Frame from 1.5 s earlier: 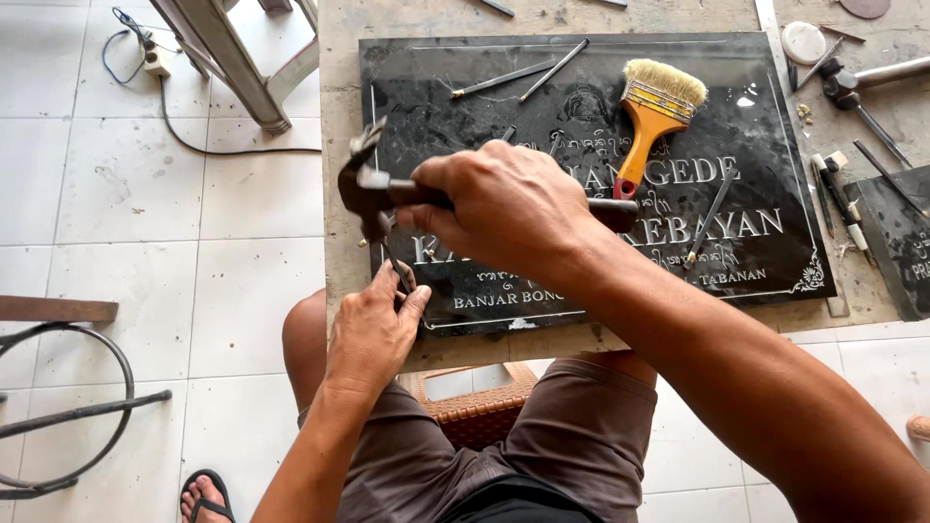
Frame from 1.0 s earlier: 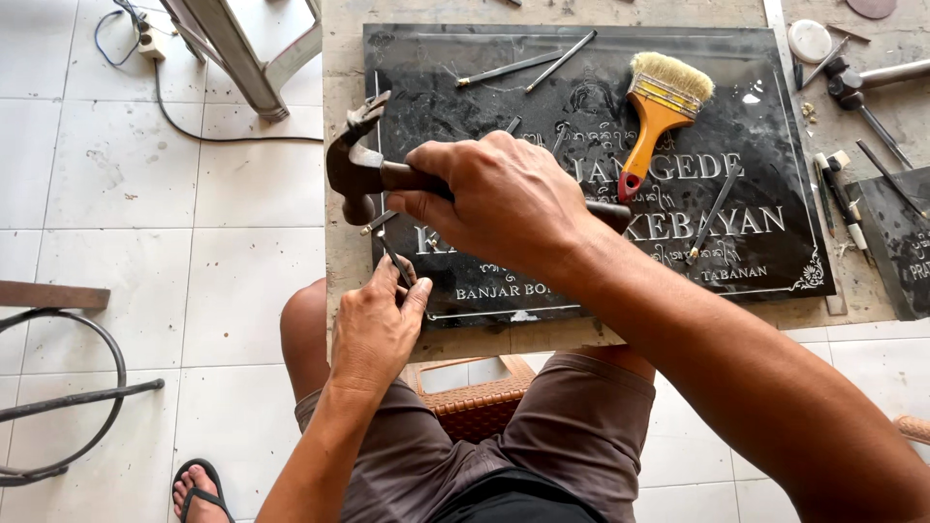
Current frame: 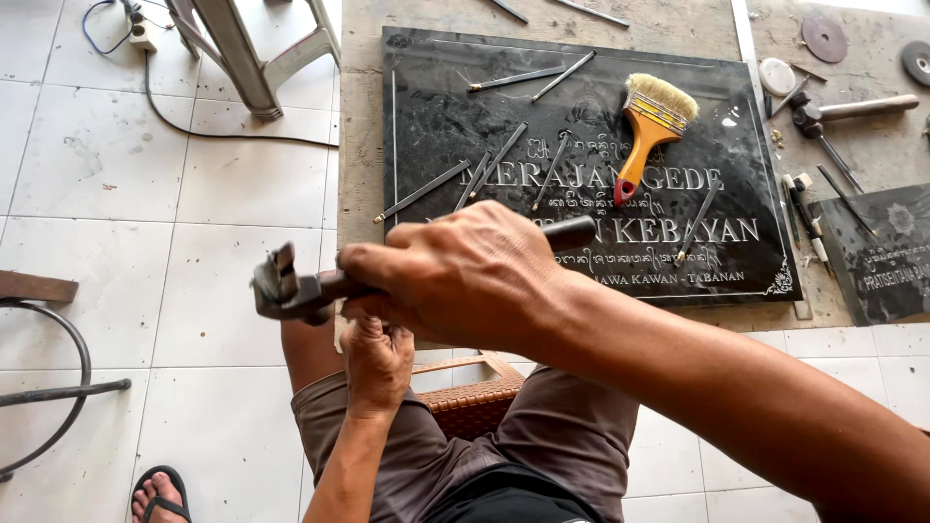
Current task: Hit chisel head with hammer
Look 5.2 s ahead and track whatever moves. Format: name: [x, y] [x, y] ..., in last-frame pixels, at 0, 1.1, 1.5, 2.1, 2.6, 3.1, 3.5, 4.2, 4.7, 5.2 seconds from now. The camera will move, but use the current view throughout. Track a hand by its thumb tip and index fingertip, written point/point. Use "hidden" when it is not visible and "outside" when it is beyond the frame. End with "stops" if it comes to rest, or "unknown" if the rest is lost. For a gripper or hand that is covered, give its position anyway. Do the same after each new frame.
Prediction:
claw hammer with dark handle: [331, 285] [364, 214] [372, 202] [406, 198] [424, 192] [430, 172] [419, 169] [379, 200] [342, 227] [362, 230]
thin steel chisel: [384, 325] [395, 275] [396, 270] [458, 365] [401, 269] [410, 261] [407, 260] [398, 274] [383, 288] [383, 290]
left hand: [398, 314]/[390, 308] [425, 291]/[411, 283] [427, 294]/[411, 289] [448, 360]/[464, 330] [424, 271]/[409, 273] [430, 269]/[418, 265] [430, 273]/[418, 267] [425, 279]/[412, 278] [414, 292]/[403, 299] [410, 290]/[390, 285]
right hand: [354, 299]/[363, 262] [366, 229]/[406, 212] [371, 219]/[409, 209] [404, 214]/[420, 187] [421, 214]/[446, 195] [429, 185]/[451, 179] [423, 191]/[443, 184] [383, 212]/[419, 199] [344, 246]/[401, 227] [368, 244]/[404, 225]

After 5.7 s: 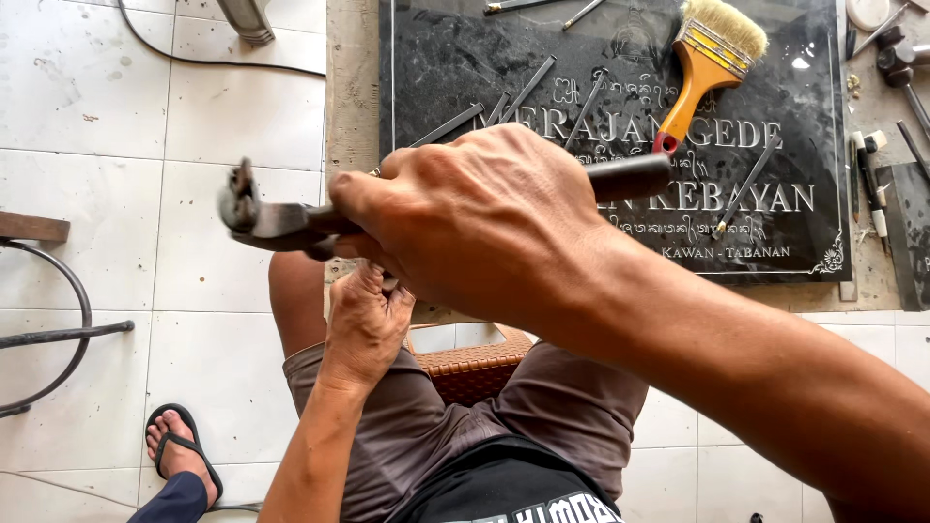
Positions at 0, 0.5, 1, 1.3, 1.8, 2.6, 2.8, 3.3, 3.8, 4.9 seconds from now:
claw hammer with dark handle: [320, 221] [295, 280] [536, 208] [672, 227] [699, 303] [662, 286] [657, 274] [660, 248] [636, 215] [566, 205]
thin steel chisel: [387, 282] [483, 332] [576, 380] [529, 299] [501, 282] [493, 267] [494, 262] [497, 258] [494, 247] [278, 257]
left hand: [412, 278]/[410, 256] [411, 302]/[401, 313] [550, 386]/[580, 339] [570, 310]/[560, 321] [554, 293]/[535, 305] [545, 264]/[520, 281] [544, 260]/[518, 278] [542, 244]/[517, 267] [532, 225]/[518, 249] [323, 253]/[319, 236]
right hand: [329, 234]/[389, 204] [361, 260]/[372, 255] [516, 259]/[522, 225] [640, 256]/[638, 245] [677, 311]/[662, 335] [647, 293]/[638, 299] [644, 282]/[637, 288] [645, 258]/[638, 280] [629, 233]/[619, 236] [561, 229]/[566, 188]

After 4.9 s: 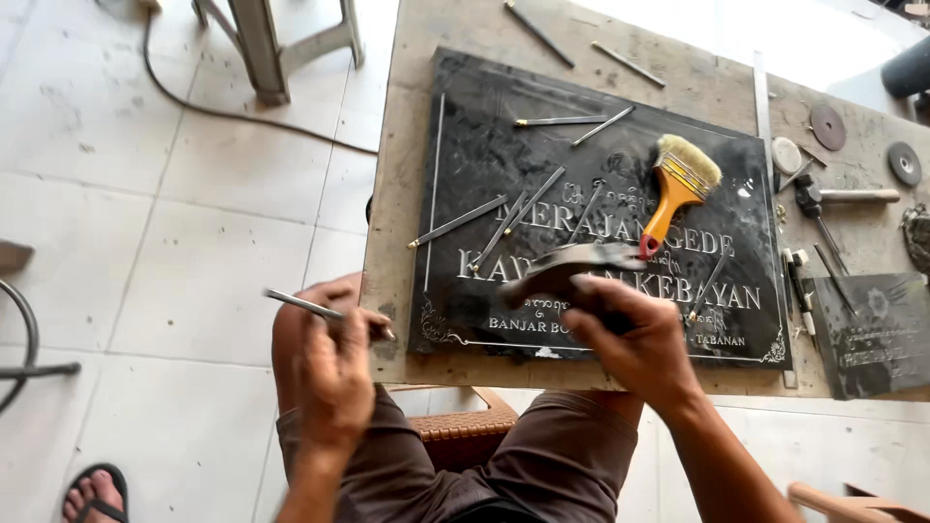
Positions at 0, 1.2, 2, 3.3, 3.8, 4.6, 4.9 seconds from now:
claw hammer with dark handle: [584, 291] [391, 406] [382, 353] [525, 265] [364, 341] [395, 292] [393, 268]
thin steel chisel: [325, 312] hidden hidden [398, 350] hidden hidden hidden
left hand: [368, 312]/[364, 295] [409, 324]/[406, 325] [408, 334]/[400, 349] [429, 337]/[414, 347] unknown
right hand: [580, 310]/[584, 276] [442, 366]/[453, 367] [431, 318]/[440, 322] [521, 280]/[521, 268] [414, 312]/[422, 314] [425, 264]/[441, 280] [446, 252]/[460, 275]

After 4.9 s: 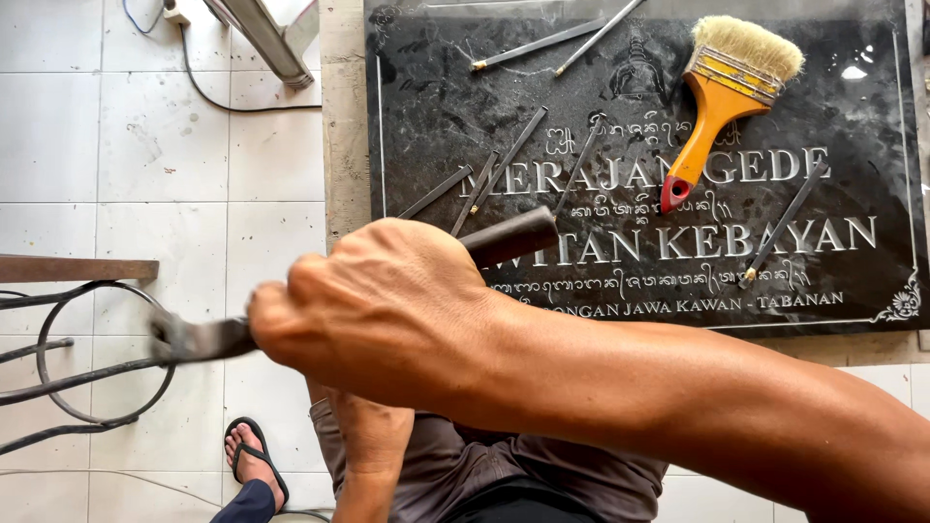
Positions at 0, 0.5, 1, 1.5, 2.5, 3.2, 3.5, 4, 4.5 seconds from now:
claw hammer with dark handle: [241, 337] [259, 292] [432, 211] [563, 254] [298, 345] [277, 296] [310, 270] [365, 255] [371, 230]
thin steel chisel: hidden hidden [358, 330] [255, 351] [354, 343] [372, 324] [381, 315] [397, 308] [398, 304]
left hand: [393, 414]/[384, 412] [384, 353]/[381, 350] [351, 377]/[355, 332] [267, 374]/[256, 335] [385, 332]/[369, 330] [378, 352]/[377, 332] [406, 322]/[392, 309] [423, 314]/[405, 309] [427, 315]/[411, 313]
right hand: [323, 295]/[340, 321] [319, 278]/[347, 284] [419, 255]/[427, 224] [546, 266]/[547, 256] [294, 368]/[338, 328] [326, 280]/[352, 297] [296, 284]/[343, 261] [362, 273]/[401, 265] [368, 266]/[403, 239]

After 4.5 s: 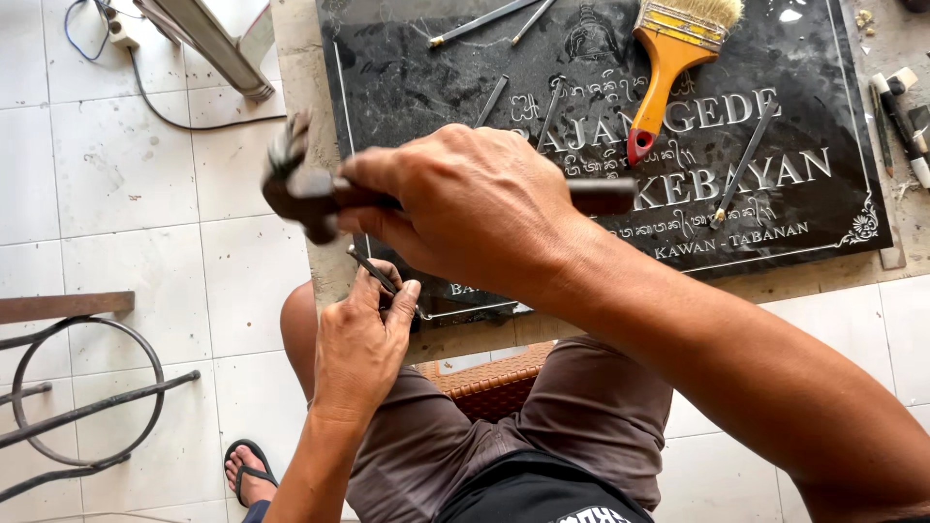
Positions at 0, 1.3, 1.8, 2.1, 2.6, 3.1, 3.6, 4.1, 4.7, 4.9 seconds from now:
claw hammer with dark handle: [346, 193] [287, 334] [246, 331] [252, 279] [303, 271] [242, 321] [323, 235] [359, 177] [287, 239] [268, 266]
thin steel chisel: [384, 280] [353, 333] [366, 307] [373, 291] [385, 300] [376, 336] [375, 289] [385, 274] [380, 319] [404, 319]
left hand: [413, 288]/[397, 288] [392, 323]/[369, 303] [384, 328]/[374, 341] [403, 306]/[393, 282] [415, 310]/[399, 295] [396, 326]/[374, 347] [406, 288]/[392, 294] [412, 284]/[399, 276] [405, 305]/[387, 300] [388, 327]/[382, 344]
right hand: [347, 228]/[379, 203] [294, 344]/[310, 300] [307, 299]/[313, 305] [236, 305]/[287, 261] [308, 292]/[339, 257] [249, 340]/[281, 290] [321, 257]/[328, 210] [351, 195]/[378, 173] [294, 257]/[359, 235] [312, 254]/[345, 249]

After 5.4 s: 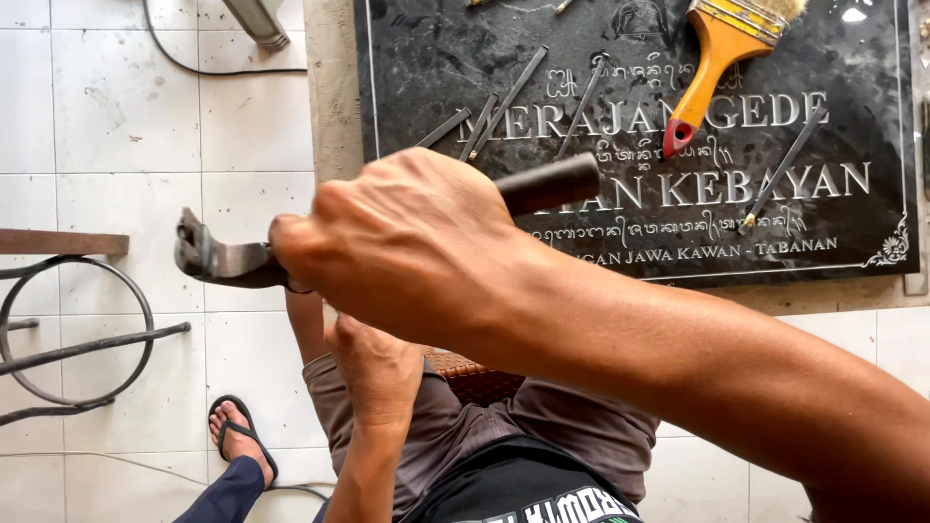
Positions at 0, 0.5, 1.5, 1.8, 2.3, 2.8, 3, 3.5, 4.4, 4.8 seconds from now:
claw hammer with dark handle: [267, 263] [600, 130] [624, 166] [640, 220] [681, 261] [583, 209] [578, 209] [578, 209] [427, 256] [332, 208]
thin steel chisel: [481, 299] [569, 307] [482, 260] [491, 269] [510, 278] [297, 388] [505, 401] [249, 303] [384, 290] [378, 259]
left hand: [393, 321]/[390, 341] [591, 316]/[603, 294] [504, 227]/[502, 259] [532, 245]/[521, 276] [555, 271]/[548, 292] [404, 329]/[320, 264] [548, 399]/[545, 346] [278, 297]/[281, 282] [413, 263]/[387, 242] [404, 266]/[390, 268]
right hand: [311, 246]/[330, 243] [570, 177]/[579, 121] [602, 203]/[602, 184] [636, 231]/[626, 240] [661, 278]/[651, 291] [580, 208]/[571, 202] [563, 215]/[552, 210] [563, 220]/[566, 235] [432, 282]/[440, 235] [350, 238]/[394, 218]

